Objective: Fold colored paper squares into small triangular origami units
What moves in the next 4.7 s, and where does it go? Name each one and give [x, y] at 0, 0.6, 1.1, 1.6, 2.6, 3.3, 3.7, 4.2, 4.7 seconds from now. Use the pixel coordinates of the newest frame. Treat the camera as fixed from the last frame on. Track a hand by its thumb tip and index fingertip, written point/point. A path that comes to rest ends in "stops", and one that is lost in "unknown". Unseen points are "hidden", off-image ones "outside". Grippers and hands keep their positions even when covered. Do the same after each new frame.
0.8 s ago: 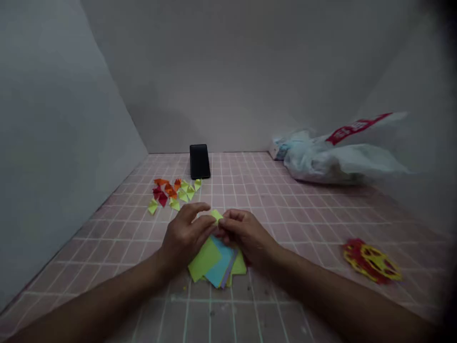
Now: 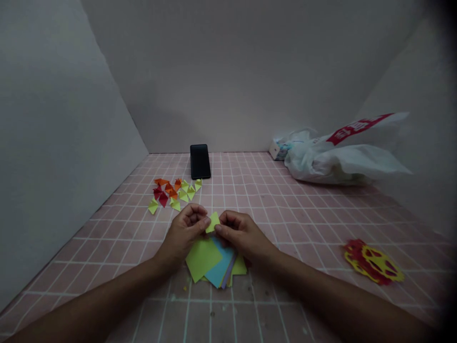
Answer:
left hand: [212, 220]/[205, 217] [211, 219]/[206, 214] [209, 223]/[210, 223] [211, 224]/[212, 224] [212, 226]/[215, 225] [211, 226]/[214, 226] stops
right hand: [214, 228]/[221, 232] [219, 218]/[218, 215] [217, 226]/[219, 228] [216, 226]/[220, 230] [216, 226]/[221, 231] [218, 226]/[219, 229] [219, 227]/[221, 224] [218, 226]/[220, 224] [217, 223]/[221, 227]

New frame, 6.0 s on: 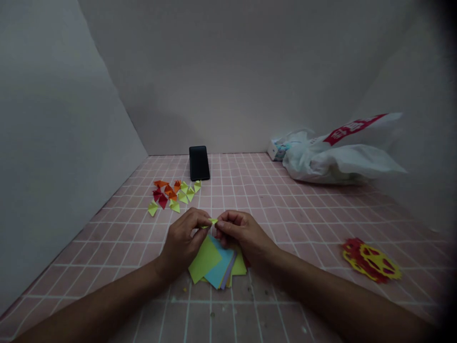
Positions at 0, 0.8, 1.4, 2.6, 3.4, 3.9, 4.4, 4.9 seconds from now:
left hand: [205, 226]/[211, 227] [211, 235]/[215, 240] [211, 224]/[208, 221] [214, 225]/[211, 226] [211, 225]/[205, 227] [213, 222]/[208, 230] [214, 222]/[205, 230] [216, 231]/[219, 220]
right hand: [215, 223]/[220, 230] [219, 229]/[223, 232] [220, 225]/[217, 224] [222, 225]/[222, 230] [218, 226]/[219, 228] [217, 226]/[222, 232] [217, 218]/[222, 229] [222, 217]/[228, 227]

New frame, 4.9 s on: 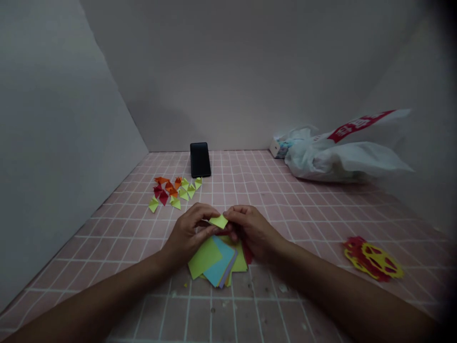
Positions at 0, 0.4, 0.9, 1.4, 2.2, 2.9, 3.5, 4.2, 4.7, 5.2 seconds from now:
small folded yellow-green paper: [219, 221] [215, 216] [216, 218] [217, 221] [215, 227] stops
left hand: [217, 228]/[221, 217] [212, 218]/[212, 221] [212, 216]/[213, 221] [214, 220]/[215, 221] [219, 223]/[213, 223] [216, 220]/[214, 223] [216, 221]/[210, 222] [217, 223]/[209, 221] [214, 219]/[211, 218] [214, 217]/[211, 214]
right hand: [223, 214]/[229, 224] [219, 212]/[223, 220] [218, 215]/[221, 222] [219, 215]/[222, 222] [218, 224]/[221, 225] [221, 225]/[211, 226] [218, 224]/[216, 222] [219, 226]/[217, 224] [223, 226]/[211, 222] [222, 226]/[210, 225]

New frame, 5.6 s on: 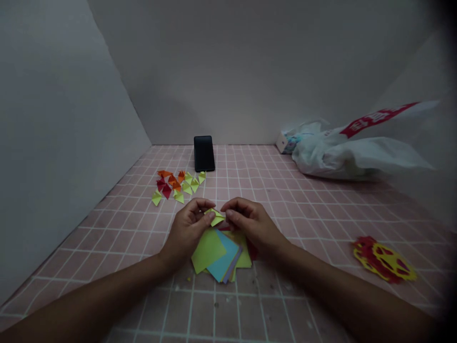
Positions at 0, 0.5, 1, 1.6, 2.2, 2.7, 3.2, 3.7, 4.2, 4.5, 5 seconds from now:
small folded yellow-green paper: [217, 217] [215, 218] [216, 223] [218, 226] [219, 230] [216, 226] [214, 224] [219, 225] stops
left hand: [218, 213]/[213, 207] [217, 213]/[213, 208] [220, 216]/[216, 212] [220, 218]/[218, 217] [222, 221]/[217, 219] [218, 216]/[212, 212] [215, 212]/[211, 209] [220, 216]/[215, 209] stops
right hand: [224, 213]/[222, 213] [225, 217]/[225, 224] [223, 221]/[223, 223] [224, 222]/[224, 227] [225, 221]/[226, 227] [224, 222]/[218, 227] [224, 226]/[217, 223] [223, 215]/[226, 222] [223, 219]/[225, 224] stops

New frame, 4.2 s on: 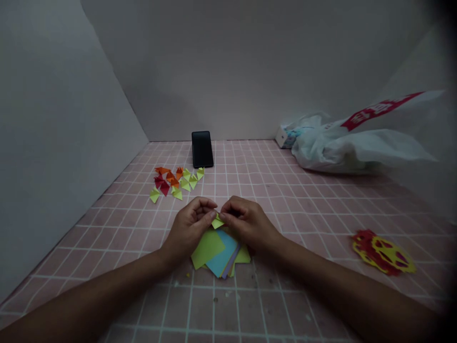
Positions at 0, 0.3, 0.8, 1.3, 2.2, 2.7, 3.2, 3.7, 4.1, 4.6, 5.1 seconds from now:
small folded yellow-green paper: [217, 221] [217, 220] [216, 222] [215, 222] [217, 219] [215, 218] [213, 216] [212, 213] [214, 218] [215, 219] [217, 225]
left hand: [218, 213]/[215, 207] [217, 212]/[216, 207] [217, 211]/[214, 208] [219, 212]/[214, 209] [218, 212]/[214, 207] [215, 210]/[212, 207] [214, 207]/[208, 205] [211, 206]/[206, 203] [214, 211]/[211, 208] [215, 213]/[212, 210] [219, 216]/[216, 214]
right hand: [222, 215]/[224, 220] [222, 216]/[223, 222] [221, 217]/[223, 222] [220, 219]/[223, 225] [224, 212]/[224, 217] [223, 216]/[223, 219] [223, 217]/[223, 221] [228, 208]/[226, 213] [223, 214]/[221, 218] [223, 217]/[222, 221] [220, 218]/[222, 224]

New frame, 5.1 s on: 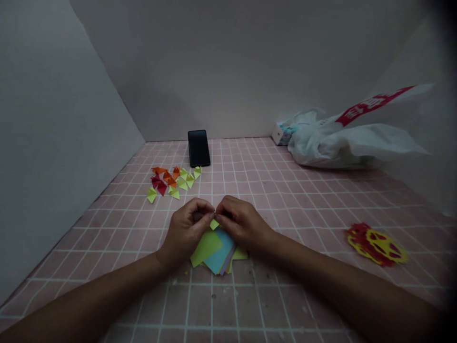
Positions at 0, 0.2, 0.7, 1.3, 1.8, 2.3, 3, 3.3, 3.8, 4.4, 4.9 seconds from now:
small folded yellow-green paper: [214, 223] [213, 219] [209, 212] [209, 212] [212, 212] [212, 212] [213, 213] [213, 214] [212, 212] [212, 211] [215, 209]
left hand: [216, 214]/[213, 213] [212, 211]/[208, 210] [208, 205]/[202, 204] [210, 206]/[204, 202] [214, 209]/[211, 205] [217, 215]/[214, 206] [216, 217]/[216, 206] [216, 217]/[216, 206] [215, 216]/[213, 205] [216, 216]/[212, 203] [214, 212]/[210, 207]

